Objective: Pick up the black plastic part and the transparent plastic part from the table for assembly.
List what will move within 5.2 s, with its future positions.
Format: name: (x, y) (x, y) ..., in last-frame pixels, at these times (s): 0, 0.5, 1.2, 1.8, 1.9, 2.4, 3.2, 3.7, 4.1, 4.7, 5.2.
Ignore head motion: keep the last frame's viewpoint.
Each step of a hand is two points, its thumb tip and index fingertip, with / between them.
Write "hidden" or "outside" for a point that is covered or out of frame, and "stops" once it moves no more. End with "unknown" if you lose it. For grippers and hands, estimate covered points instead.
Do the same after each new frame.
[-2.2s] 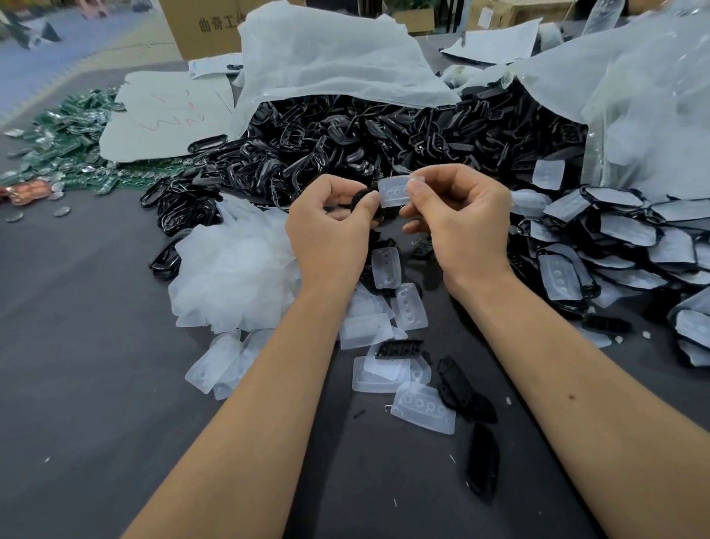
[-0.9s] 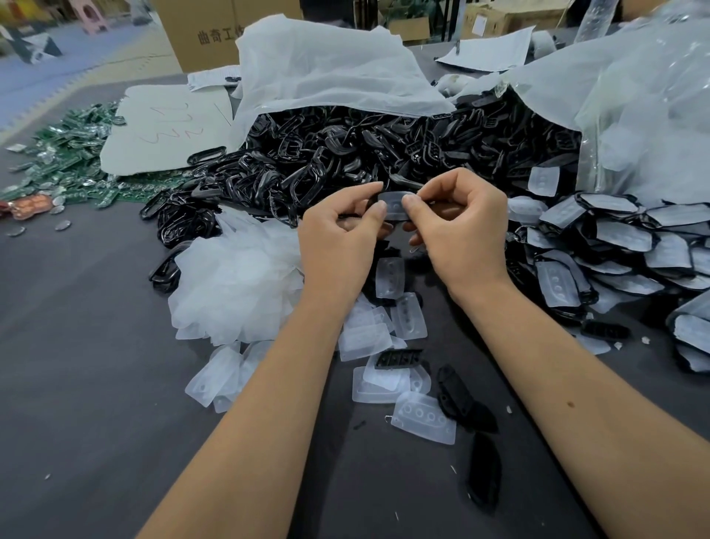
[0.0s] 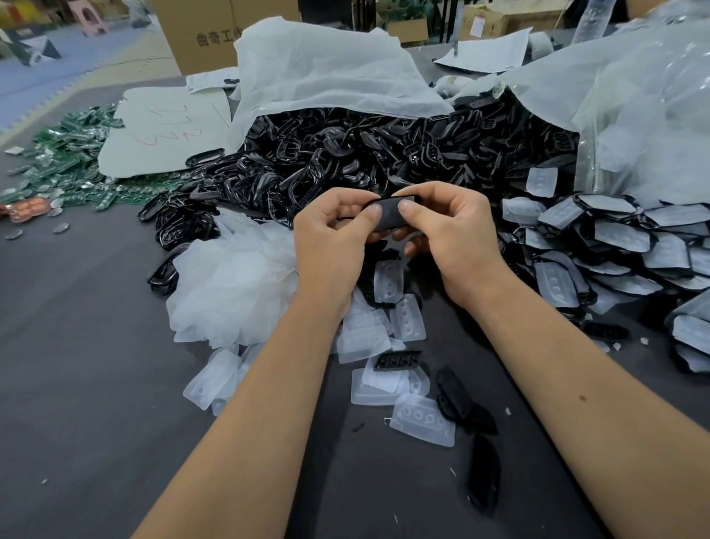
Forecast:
black key fob shell: (392, 213) (393, 213) (393, 214) (385, 212) (382, 212) (385, 211) (387, 211) (387, 212) (388, 213) (387, 202) (383, 199)
left hand: (375, 212)/(378, 205) (375, 210)/(377, 205) (377, 212)/(379, 206) (369, 210)/(372, 206) (365, 208)/(368, 205) (353, 203)/(372, 201) (370, 216)/(371, 200) (373, 216)/(371, 201) (376, 220)/(374, 204) (350, 176)/(364, 191) (369, 198)/(373, 196)
right hand: (402, 207)/(395, 201) (405, 208)/(395, 204) (402, 209)/(387, 201) (406, 205)/(382, 196) (400, 210)/(380, 196) (408, 206)/(387, 198) (401, 210)/(389, 199) (405, 210)/(385, 202) (403, 210)/(384, 197) stops

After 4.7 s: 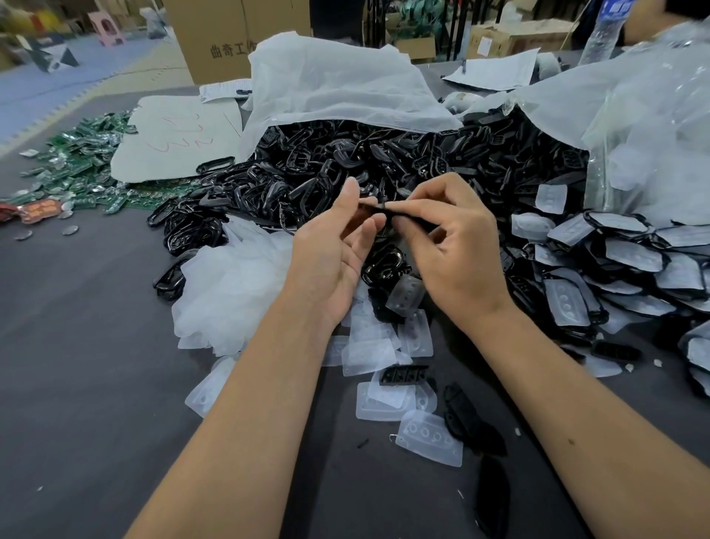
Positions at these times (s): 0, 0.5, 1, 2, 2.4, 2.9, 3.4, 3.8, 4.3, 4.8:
black key fob shell: (397, 214) (393, 211) (396, 215) (398, 219) (402, 216) (399, 228) (405, 226) (404, 230) (417, 222) (612, 200)
translucent silicone button pad: hidden hidden hidden hidden hidden (385, 224) (407, 223) (403, 230) (417, 222) (613, 196)
left hand: (360, 188)/(374, 203) (378, 209)/(383, 208) (381, 205)/(396, 222) (385, 214)/(390, 206) (386, 212)/(394, 206) (372, 199)/(388, 226) (390, 227)/(392, 220) (391, 229)/(389, 227) (402, 221)/(399, 218) (601, 201)/(588, 202)
right hand: (399, 217)/(394, 206) (414, 213)/(394, 206) (410, 220)/(409, 198) (410, 225)/(410, 198) (416, 221)/(407, 196) (409, 228)/(393, 220) (422, 200)/(423, 215) (410, 213)/(422, 239) (429, 201)/(433, 199) (640, 171)/(633, 173)

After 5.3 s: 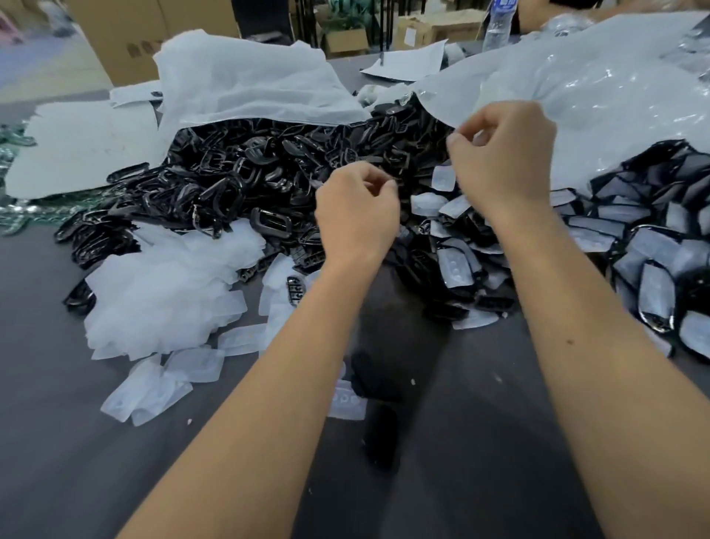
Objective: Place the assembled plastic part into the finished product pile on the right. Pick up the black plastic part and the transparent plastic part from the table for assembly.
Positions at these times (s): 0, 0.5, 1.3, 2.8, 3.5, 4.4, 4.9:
black key fob shell: hidden (304, 227) (271, 209) (294, 217) (290, 205) (307, 222) (300, 209)
black button insert: hidden hidden (295, 261) (319, 202) hidden hidden hidden
left hand: (387, 181)/(392, 186) (303, 238)/(300, 227) (256, 231)/(281, 188) (267, 219)/(268, 220) (278, 222)/(280, 218) (295, 222)/(298, 223) (295, 216)/(295, 212)
right hand: (462, 135)/(451, 137) (368, 195)/(350, 183) (299, 268)/(314, 256) (315, 210)/(327, 217) (363, 181)/(357, 178) (317, 206)/(327, 205) (343, 183)/(328, 205)

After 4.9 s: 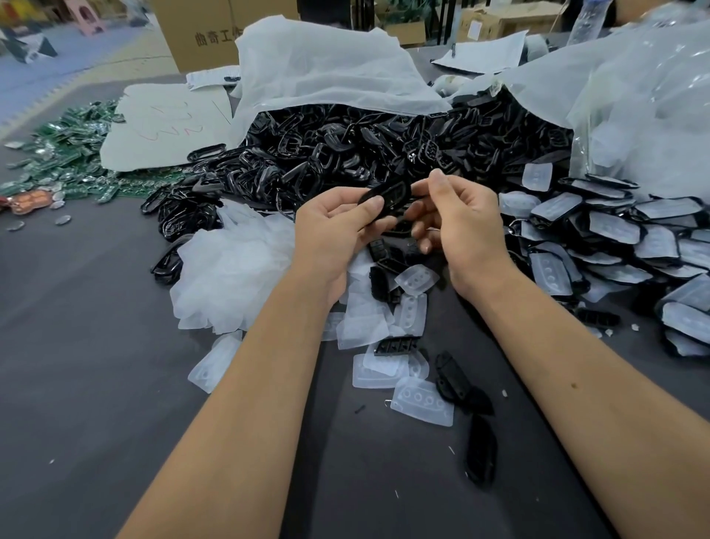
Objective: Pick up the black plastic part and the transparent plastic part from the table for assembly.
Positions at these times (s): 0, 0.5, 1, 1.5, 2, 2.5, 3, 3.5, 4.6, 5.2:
black key fob shell: (385, 198) (388, 202) (379, 203) (381, 212) (372, 205) (369, 203) (367, 199) (366, 201) stops
translucent silicone button pad: (416, 280) (416, 280) (416, 280) (416, 280) (416, 280) (416, 280) (416, 280) (422, 271) (418, 190) (406, 192)
left hand: (379, 204)/(378, 201) (383, 211)/(390, 204) (380, 207)/(381, 195) (383, 216)/(385, 205) (377, 212)/(373, 201) (374, 209)/(369, 199) (372, 207)/(366, 197) (370, 208)/(364, 198) (375, 208)/(375, 185) (375, 213)/(381, 190)
right hand: (433, 174)/(413, 196) (402, 201)/(409, 221) (395, 201)/(402, 227) (399, 202)/(406, 209) (455, 154)/(432, 188) (402, 223)/(425, 220) (393, 223)/(406, 228) (412, 268)/(429, 259) (420, 192)/(429, 175) (413, 187)/(419, 187)

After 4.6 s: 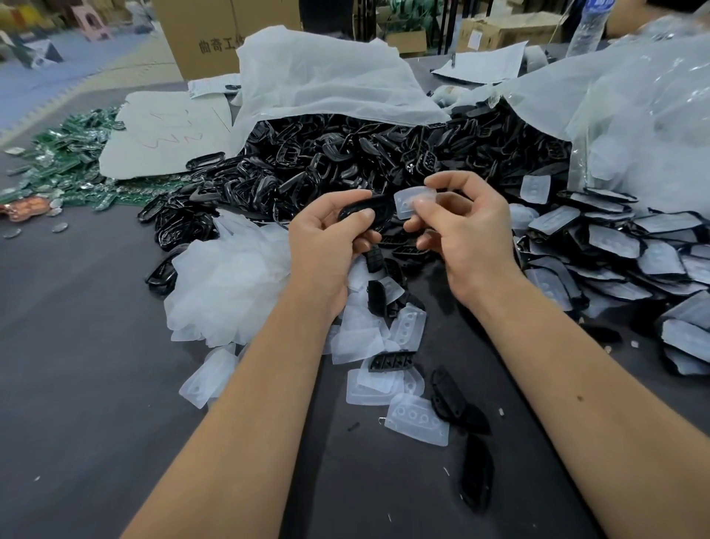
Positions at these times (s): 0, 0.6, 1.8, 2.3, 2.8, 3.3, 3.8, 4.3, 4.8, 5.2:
black key fob shell: (367, 211) (366, 217) (384, 216) (395, 209) (399, 210) (389, 212) (378, 214) (388, 215) (395, 217) (394, 219)
translucent silicone button pad: (415, 202) (403, 204) (450, 203) (418, 229) (417, 233) (404, 221) (389, 206) (392, 216) stops
left hand: (371, 220)/(372, 196) (371, 224)/(378, 201) (380, 229)/(385, 206) (394, 218)/(385, 196) (397, 231)/(392, 199) (382, 216)/(381, 209) (379, 215)/(376, 210) (388, 216)/(387, 213) (382, 220)/(388, 205) (381, 224)/(386, 209)
right hand: (417, 204)/(426, 187) (410, 199)/(416, 200) (471, 198)/(467, 188) (406, 198)/(408, 215) (407, 196)/(412, 223) (391, 203)/(409, 227) (395, 188)/(409, 184) (396, 203)/(423, 198) (397, 214)/(402, 208) (400, 214)/(397, 209)

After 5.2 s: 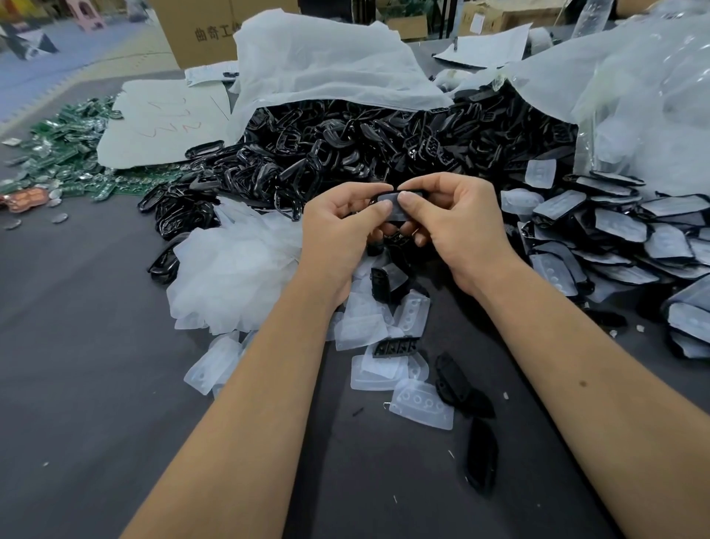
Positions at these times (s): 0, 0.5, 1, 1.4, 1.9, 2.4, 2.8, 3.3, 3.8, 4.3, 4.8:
left hand: (384, 210)/(388, 195) (380, 208)/(388, 196) (384, 207)/(387, 199) (377, 205)/(386, 192) (370, 204)/(385, 192) (374, 201)/(383, 192) (371, 205)/(385, 191) (375, 193)/(386, 190) (380, 207)/(386, 190) (376, 202)/(381, 190) (370, 204)/(384, 189)
right hand: (403, 200)/(400, 195) (406, 202)/(398, 195) (404, 200)/(396, 192) (411, 195)/(394, 189) (413, 193)/(406, 186) (404, 196)/(404, 188) (405, 196)/(407, 189) (413, 193)/(405, 189) (413, 192)/(401, 187) (429, 173)/(398, 185) (409, 191)/(401, 195)

